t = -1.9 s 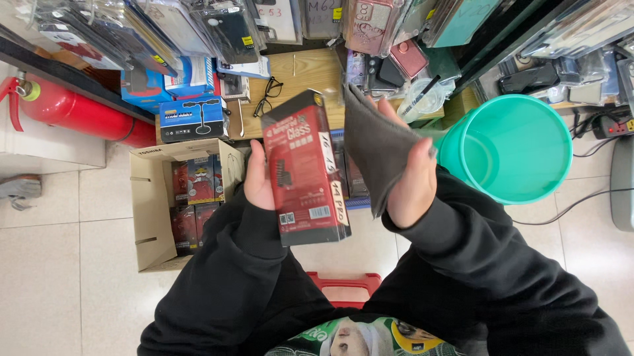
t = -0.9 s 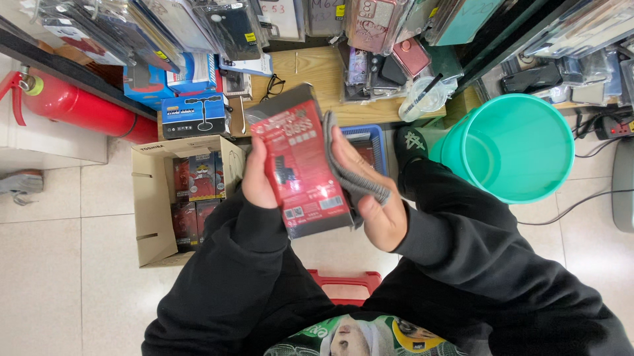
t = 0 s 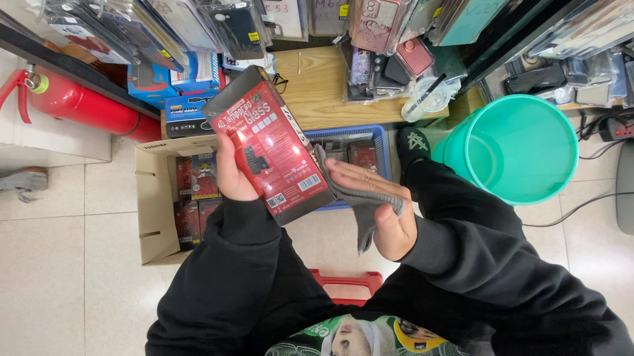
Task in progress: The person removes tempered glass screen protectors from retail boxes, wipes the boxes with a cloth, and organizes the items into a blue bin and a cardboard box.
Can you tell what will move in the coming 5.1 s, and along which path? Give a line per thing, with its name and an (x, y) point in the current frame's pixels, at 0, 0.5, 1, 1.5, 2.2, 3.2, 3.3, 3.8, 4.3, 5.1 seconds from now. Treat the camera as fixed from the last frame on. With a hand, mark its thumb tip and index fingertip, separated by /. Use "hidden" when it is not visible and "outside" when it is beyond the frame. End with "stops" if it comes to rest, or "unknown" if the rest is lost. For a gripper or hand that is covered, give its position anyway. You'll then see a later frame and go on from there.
red tempered glass retail box: (269, 146) (270, 146) (248, 119) (308, 113) (273, 114) (281, 150) (275, 150) (253, 118) (286, 149) (235, 120)
gray cleaning cloth: (359, 201) (356, 189) (363, 165) (321, 156) (359, 156) (381, 169) (379, 170) (363, 159) (398, 129) (523, 144)
left hand: (224, 138)/(245, 118) (225, 142)/(235, 113) (227, 126)/(256, 95) (276, 132)/(322, 120) (295, 138)/(260, 103) (330, 168)/(308, 137) (324, 168)/(297, 133) (260, 147)/(268, 127) (338, 170)/(309, 130) (289, 137)/(257, 106)
right hand: (393, 210)/(334, 178) (364, 166)/(321, 164) (409, 139)/(364, 131) (301, 226)/(280, 172) (383, 102)/(341, 109) (367, 141)/(353, 125) (361, 142)/(345, 127) (378, 113)/(340, 122) (392, 155)/(390, 103) (576, 139)/(525, 119)

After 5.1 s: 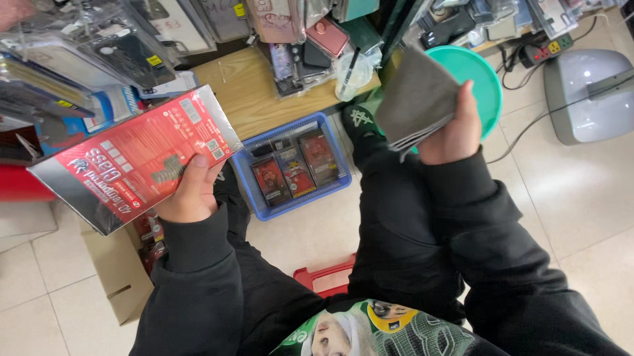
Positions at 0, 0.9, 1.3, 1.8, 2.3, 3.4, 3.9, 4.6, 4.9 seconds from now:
red tempered glass retail box: (137, 158) (237, 156) (264, 102) (273, 89) (266, 108) (249, 121) (248, 112) stops
gray cleaning cloth: (416, 99) (433, 156) stops
left hand: (204, 156)/(157, 135) (266, 166)/(247, 166) (248, 120)/(234, 70) (287, 126)/(269, 49) (263, 127)/(252, 68) (277, 161)/(228, 98) (267, 146)/(229, 99) (242, 126)/(196, 77) (240, 123)/(211, 83)
right hand: (471, 78)/(426, 70) (441, 158)/(442, 162) (303, 73)/(303, 40) (294, 81)/(286, 48) (283, 112)/(278, 62) (278, 108)/(256, 117) (267, 131)/(263, 134) (262, 146)/(260, 123) (256, 144)/(250, 124)

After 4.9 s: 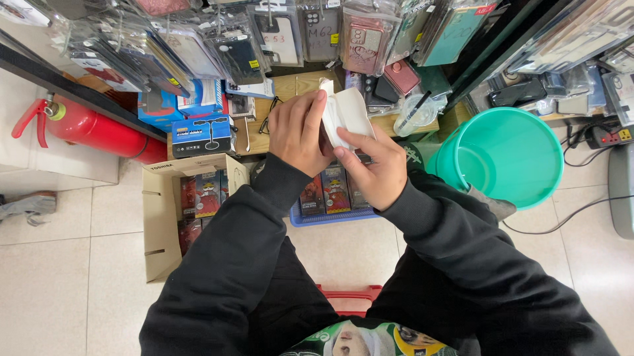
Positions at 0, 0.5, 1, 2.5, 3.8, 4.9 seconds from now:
red tempered glass retail box: (342, 123) (349, 124) (341, 95) (250, 89) (308, 194) (312, 198)
stack of white-sleeved screen protectors: (336, 124) hidden hidden (356, 102) (393, 101) (347, 106)
left hand: (327, 131)/(326, 92) (340, 132)/(339, 95) (315, 115)/(298, 98) (214, 85)/(216, 97) (312, 213)/(301, 214) (346, 123)/(371, 106)
right hand: (340, 150)/(340, 133) (340, 146)/(351, 128) (375, 104)/(387, 86) (381, 83)/(374, 90) (422, 80)/(428, 81) (381, 88)/(391, 60)

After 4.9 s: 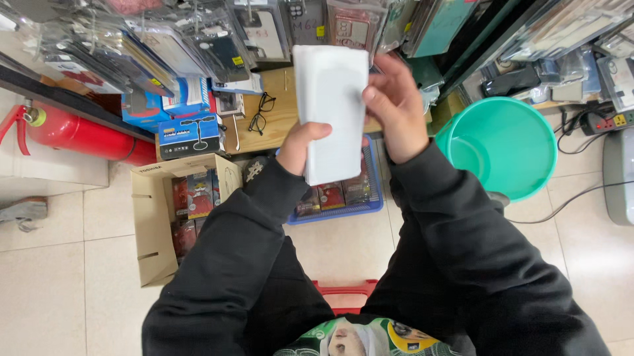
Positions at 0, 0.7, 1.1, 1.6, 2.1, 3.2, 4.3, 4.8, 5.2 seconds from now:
stack of white-sleeved screen protectors: (332, 112) (306, 117) (306, 120) (306, 119) (309, 116) (309, 109) (306, 103) (306, 101) (307, 95)
left hand: (331, 130)/(357, 110) (305, 144)/(292, 102) (298, 137)/(283, 97) (303, 135)/(274, 95) (290, 133)/(268, 97) (276, 135)/(261, 103) (269, 117)/(251, 93) (266, 119)/(255, 99) (260, 127)/(261, 97)
right hand: (367, 91)/(376, 61) (322, 159)/(317, 162) (329, 157)/(323, 161) (327, 159)/(322, 164) (335, 151)/(327, 159) (341, 145)/(331, 150) (339, 144)/(327, 148) (345, 141)/(333, 146) (352, 134)/(338, 139)

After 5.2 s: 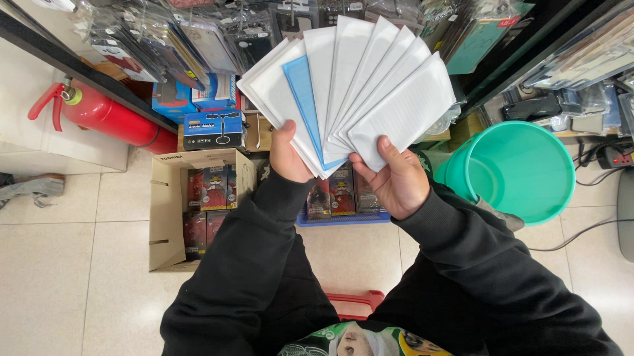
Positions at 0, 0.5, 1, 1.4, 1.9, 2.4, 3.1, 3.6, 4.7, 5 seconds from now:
stack of white-sleeved screen protectors: (344, 95) (347, 91) (352, 85) (359, 82) (376, 75) (362, 99) (356, 131) (354, 120) (368, 185) (371, 188)
left hand: (295, 120)/(298, 92) (302, 114)/(304, 86) (303, 104)/(296, 84) (309, 112)/(303, 88) (314, 110)/(309, 88) (307, 107)/(325, 94) (360, 148)/(356, 122) (360, 127)/(322, 99) (365, 184)/(355, 179) (363, 187)/(357, 187)
right hand: (383, 136)/(368, 140) (387, 134)/(372, 138) (394, 131)/(379, 135) (403, 126)/(388, 129) (421, 117)/(404, 119) (381, 145)/(382, 133) (343, 165)/(350, 154) (342, 156)/(344, 140) (454, 144)/(448, 137) (454, 141)/(447, 136)

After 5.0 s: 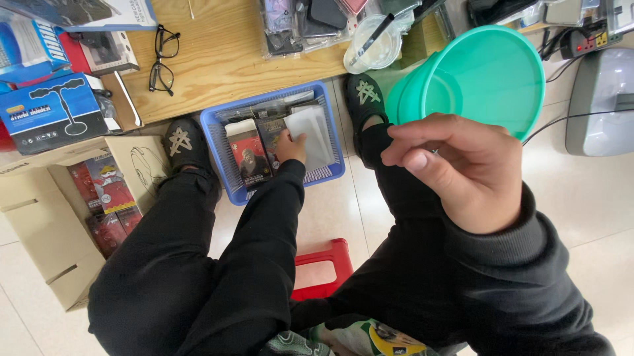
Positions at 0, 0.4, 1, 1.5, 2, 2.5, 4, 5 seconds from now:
stack of white-sleeved screen protectors: (311, 137) (317, 152) (317, 152) (317, 152) (317, 152) hidden hidden hidden
single white protector sleeve: (309, 136) (291, 123) (231, 162) (170, 174) (203, 189) outside (344, 246) (333, 213)
black glass screen protector: hidden hidden hidden hidden (138, 93) (267, 200) (333, 157) (346, 144)
left hand: (303, 134)/(296, 134) (280, 108)/(272, 118) (214, 155)/(213, 131) (50, 152)/(157, 127) (138, 181)/(201, 183) (265, 340)/(316, 315) (331, 312)/(303, 156) (332, 250)/(334, 199)
right hand: (407, 151)/(394, 134) (374, 116)/(363, 108) (246, 198)/(245, 200) (211, 224)/(222, 222) (239, 225)/(236, 212) (325, 218)/(210, 138) (445, 42)/(345, 28) (473, 32)/(369, 10)

